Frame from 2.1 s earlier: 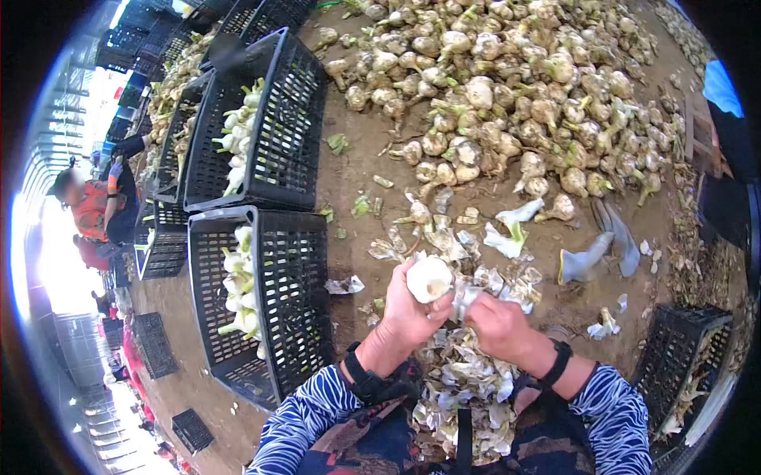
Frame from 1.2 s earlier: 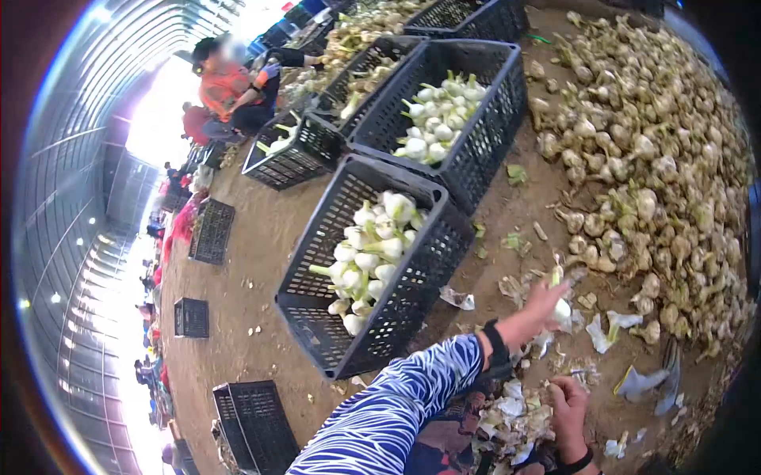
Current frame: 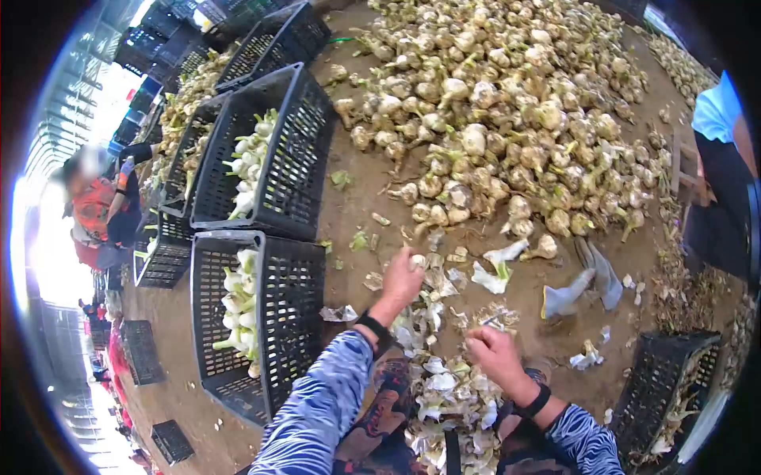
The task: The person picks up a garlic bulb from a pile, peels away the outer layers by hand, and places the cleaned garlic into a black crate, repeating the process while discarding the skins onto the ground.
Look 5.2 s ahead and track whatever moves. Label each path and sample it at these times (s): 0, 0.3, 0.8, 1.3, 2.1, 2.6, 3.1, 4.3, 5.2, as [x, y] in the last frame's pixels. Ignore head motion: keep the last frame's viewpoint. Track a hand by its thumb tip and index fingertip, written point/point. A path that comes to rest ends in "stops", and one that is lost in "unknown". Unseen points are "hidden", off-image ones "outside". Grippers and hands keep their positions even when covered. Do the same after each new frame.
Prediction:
garlic bulb with green stem: [416, 261] [463, 312] [458, 325] [459, 330] [445, 321] [437, 314] [435, 309] [440, 339] [444, 324]
left hand: [422, 265]/[412, 253] [463, 328]/[466, 300] [462, 337]/[462, 312] [461, 343]/[461, 315] [443, 338]/[436, 315] [434, 319]/[443, 305] [422, 299]/[430, 303] [435, 306]/[452, 326] [439, 304]/[447, 319]
right hand: [470, 343]/[468, 339] [485, 311]/[482, 307] [471, 320]/[472, 317] [475, 323]/[472, 327] [466, 315]/[468, 319] [456, 314]/[450, 309] [454, 316]/[447, 307] [455, 363]/[448, 362] [446, 346]/[450, 305]

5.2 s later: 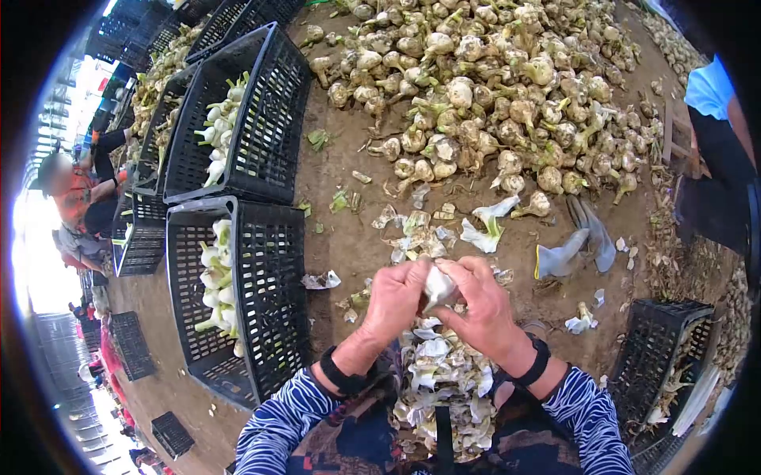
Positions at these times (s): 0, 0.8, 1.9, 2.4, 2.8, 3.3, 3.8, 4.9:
garlic bulb with green stem: [438, 284] [449, 277] [440, 274] [441, 284] [443, 295] [397, 291] [385, 284] [408, 303]
small garlic bulb: [512, 184] [512, 184] [512, 184] [512, 184] [512, 184] [512, 184] [512, 184] [429, 281]
left hand: [431, 262]/[440, 278] [449, 279]/[454, 258] [450, 291]/[432, 253] [440, 300]/[438, 268] [437, 303]/[455, 280] [394, 274]/[425, 257] [383, 255]/[411, 244] [430, 296]/[427, 262]
right hand: [441, 309]/[444, 262] [463, 291]/[456, 265] [463, 277]/[457, 275] [462, 290]/[466, 290] [472, 282]/[473, 281] [489, 275]/[488, 266] [479, 236]/[488, 213] [440, 276]/[437, 276]

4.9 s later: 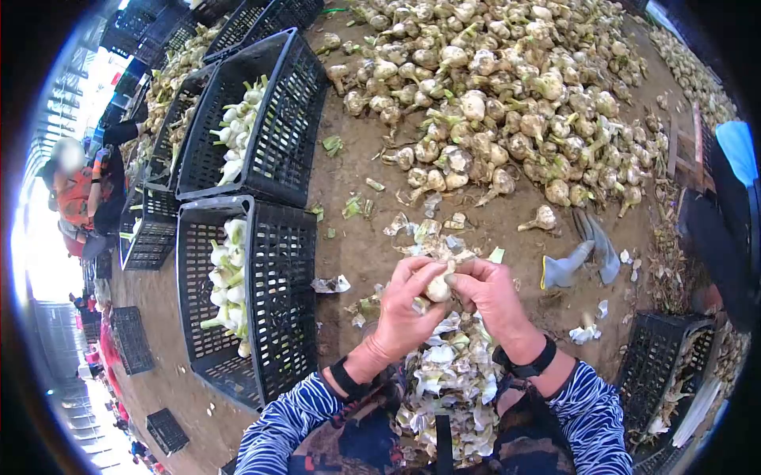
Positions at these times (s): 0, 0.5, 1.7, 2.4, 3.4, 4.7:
garlic bulb with green stem: [421, 305] hidden hidden [439, 309] hidden hidden
small garlic bulb: [439, 287] [465, 283] [469, 288] [446, 272] [461, 320] [448, 310]
left hand: [442, 300]/[440, 266] [453, 302]/[456, 266] [460, 313]/[461, 271] [421, 255]/[451, 269] [461, 335]/[470, 313] [455, 325]/[441, 301]
right hand: [452, 280]/[449, 280] [469, 273]/[459, 277] [477, 280]/[473, 283] [468, 289]/[470, 287] [512, 235]/[493, 228] [482, 306]/[468, 286]

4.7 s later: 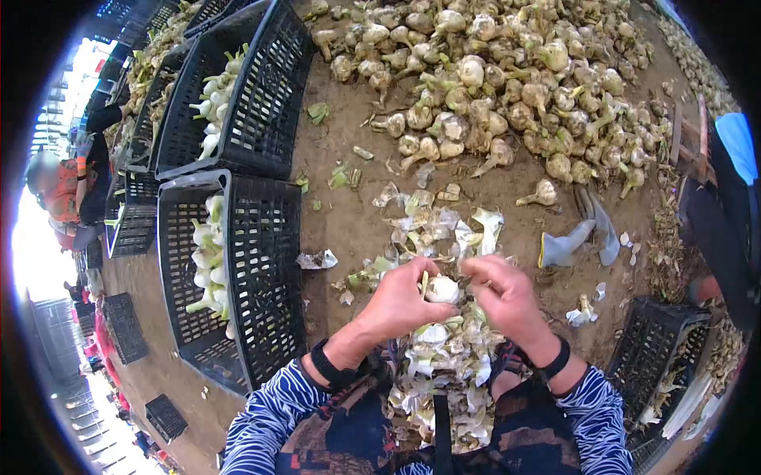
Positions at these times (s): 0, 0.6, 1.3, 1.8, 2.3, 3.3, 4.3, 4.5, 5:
small garlic bulb: [442, 290] [450, 294] [432, 284] [425, 291] [431, 297] hidden hidden hidden hidden
garlic bulb with short stem: [409, 145] [409, 145] [409, 145] [409, 145] [409, 145] [409, 145] [451, 270] [447, 272] [446, 255]
left hand: [450, 309]/[435, 281] [455, 311]/[445, 275] [447, 305]/[440, 286] [442, 313]/[436, 303] [445, 320]/[438, 307] [270, 85]/[276, 87] [446, 296]/[449, 254] [449, 297]/[441, 257] [439, 289]/[441, 251]
right hand: [480, 288]/[466, 266] [481, 269]/[470, 264] [449, 294]/[445, 275] [445, 302]/[442, 289] [453, 300]/[451, 297] [428, 375]/[407, 363] [461, 263]/[458, 263] [455, 271]/[456, 281] [462, 258]/[462, 270]

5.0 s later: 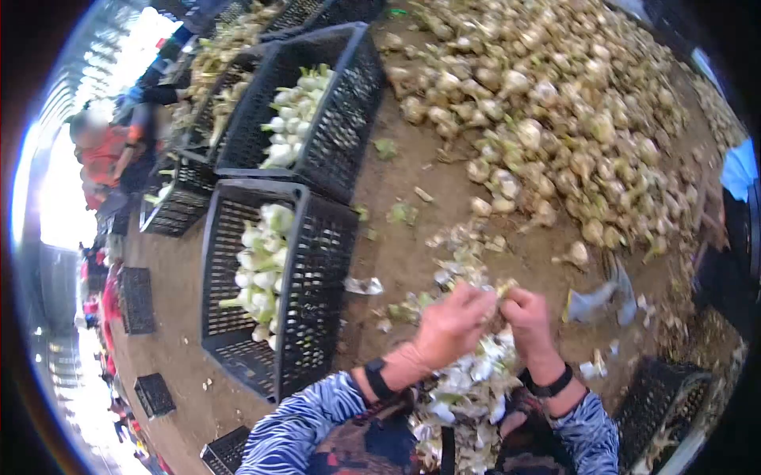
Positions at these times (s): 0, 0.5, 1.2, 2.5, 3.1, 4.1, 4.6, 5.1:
garlic bulb with short stem: [490, 299] [480, 311] [479, 308] [476, 289] [483, 302] [493, 312] [498, 319] [497, 351]
left hand: [484, 328]/[493, 296] [488, 333]/[490, 294] [493, 332]/[492, 291] [475, 292]/[481, 284] [484, 309]/[488, 282] [485, 300]/[497, 292] [494, 323]/[510, 299] [498, 371]/[515, 344]
right hand: [506, 304]/[504, 314] [499, 307]/[495, 311] [499, 305]/[501, 312] [499, 312]/[500, 306] [499, 318]/[490, 313] [516, 324]/[510, 323] [557, 316]/[548, 310] [589, 268]/[580, 261]

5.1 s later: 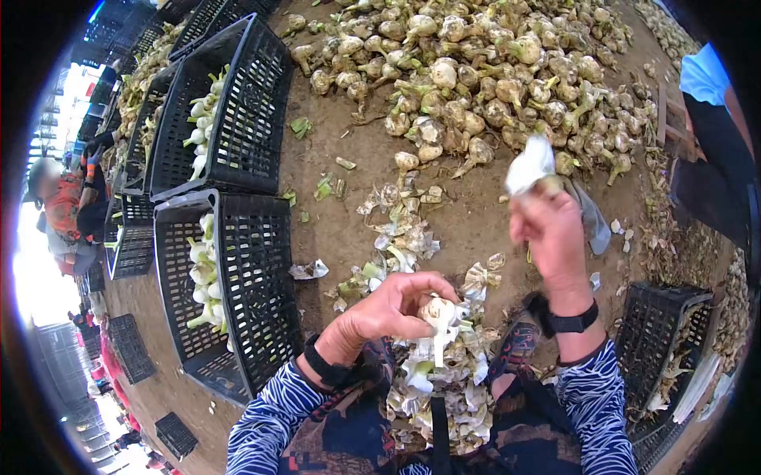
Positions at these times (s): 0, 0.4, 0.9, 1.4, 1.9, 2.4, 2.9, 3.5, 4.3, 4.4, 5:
garlic bulb with short stem: [438, 315] [433, 287] [432, 291] [433, 289] [437, 295] [433, 265] [196, 135] hidden hidden hidden hidden
garlic bulb with long dry stem: [407, 162] [407, 162] [407, 162] [407, 162] [407, 162] [407, 162] [407, 162] [409, 169] [429, 269] [423, 265] [439, 263]
left hand: [437, 339]/[456, 303] [432, 297]/[438, 271] [425, 296]/[436, 277] [429, 298]/[438, 271] [434, 317]/[420, 234] [436, 287]/[423, 240] [184, 146]/[201, 138] [415, 178]/[408, 159] [434, 285]/[423, 254] [437, 288]/[416, 250] [450, 270]/[436, 249]
right hand: [526, 197]/[514, 192] [470, 297]/[484, 286] [457, 288]/[455, 281] [460, 284]/[462, 277] [490, 263]/[477, 228] [446, 280]/[450, 255] [464, 259]/[468, 248] [478, 280]/[477, 273] [447, 260]/[441, 261] [447, 261]/[440, 261] [464, 264]/[461, 267]

